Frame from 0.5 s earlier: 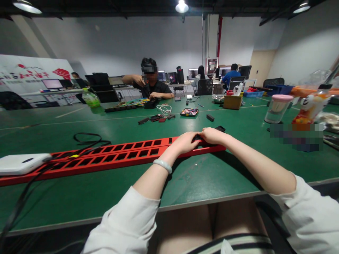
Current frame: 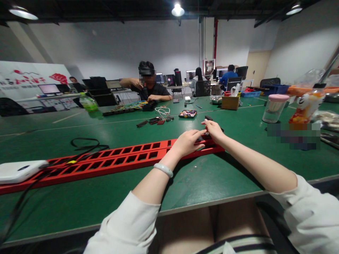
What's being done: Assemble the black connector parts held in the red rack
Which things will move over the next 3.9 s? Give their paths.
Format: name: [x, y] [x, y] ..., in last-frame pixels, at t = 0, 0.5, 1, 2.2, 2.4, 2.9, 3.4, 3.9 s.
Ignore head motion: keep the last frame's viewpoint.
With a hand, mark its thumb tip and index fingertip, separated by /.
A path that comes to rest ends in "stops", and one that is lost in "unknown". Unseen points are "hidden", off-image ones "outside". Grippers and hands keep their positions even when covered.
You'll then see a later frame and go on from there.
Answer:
black connector block: [206, 133] [200, 131] [198, 134] [201, 135] stops
left hand: [203, 146]/[207, 132] [201, 136]/[201, 136] [197, 133]/[195, 133] [202, 144]/[204, 139] stops
right hand: [206, 119]/[201, 124] [200, 123]/[196, 130] [196, 127]/[193, 127] [200, 137]/[198, 130] [202, 137]/[199, 130] stops

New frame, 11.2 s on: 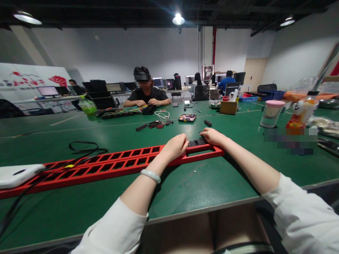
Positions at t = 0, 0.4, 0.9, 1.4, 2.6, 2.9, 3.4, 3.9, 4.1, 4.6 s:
black connector block: [203, 134] [203, 134] [200, 131] [199, 138] [191, 152] [191, 152] [191, 151] [190, 152] [189, 152] [187, 150]
left hand: [188, 142]/[187, 144] [190, 147]/[190, 148] [190, 145]/[189, 147] [188, 145]/[188, 146] [186, 141]/[184, 144] [185, 141]/[183, 144] [185, 141]/[183, 144] [186, 144]/[187, 140] [189, 147]/[189, 141] [194, 152]/[191, 141]

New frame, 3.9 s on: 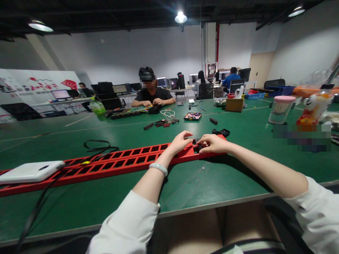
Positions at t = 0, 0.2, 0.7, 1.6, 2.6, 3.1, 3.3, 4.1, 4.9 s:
left hand: [193, 141]/[194, 137] [196, 144]/[196, 138] [201, 149]/[197, 138] [199, 149]/[198, 139] [202, 146]/[198, 138] [201, 145]/[197, 138] [202, 145]/[198, 138] [201, 147]/[198, 138] [199, 150]/[197, 138]
right hand: [201, 154]/[196, 146] [201, 153]/[196, 147] [200, 154]/[198, 150] [199, 152]/[199, 151] [201, 150]/[200, 150] [201, 151]/[198, 148] [201, 151]/[198, 148] [201, 152]/[197, 148] [201, 158]/[200, 153]

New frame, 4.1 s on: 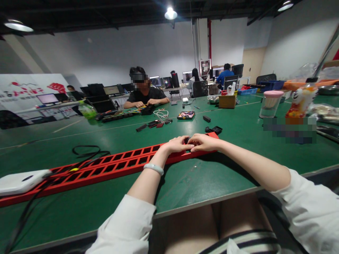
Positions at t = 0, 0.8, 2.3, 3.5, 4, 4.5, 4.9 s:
black connector block: [208, 130] [208, 130] [204, 126] [190, 139] [189, 142] stops
right hand: [192, 152]/[189, 149] [192, 158]/[192, 153] [205, 128]/[202, 128] [193, 144]/[184, 133] [194, 146]/[185, 137] [194, 149]/[188, 144] [193, 149]/[187, 143]

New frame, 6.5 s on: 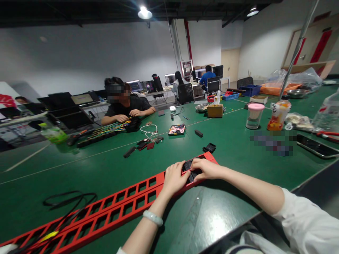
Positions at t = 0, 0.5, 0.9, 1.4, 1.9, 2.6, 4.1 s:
black connector block: [206, 150] [206, 150] [206, 150] [204, 151] [205, 148] [198, 172] [198, 175]
left hand: [189, 171]/[187, 162] [190, 183]/[191, 170] [191, 189]/[193, 176] [194, 194]/[197, 180] stops
right hand: [195, 182]/[191, 174] [195, 178]/[192, 178] [197, 172]/[190, 172] [210, 152]/[205, 153] [208, 151]/[205, 150] [201, 178]/[193, 168] [199, 182]/[191, 172]

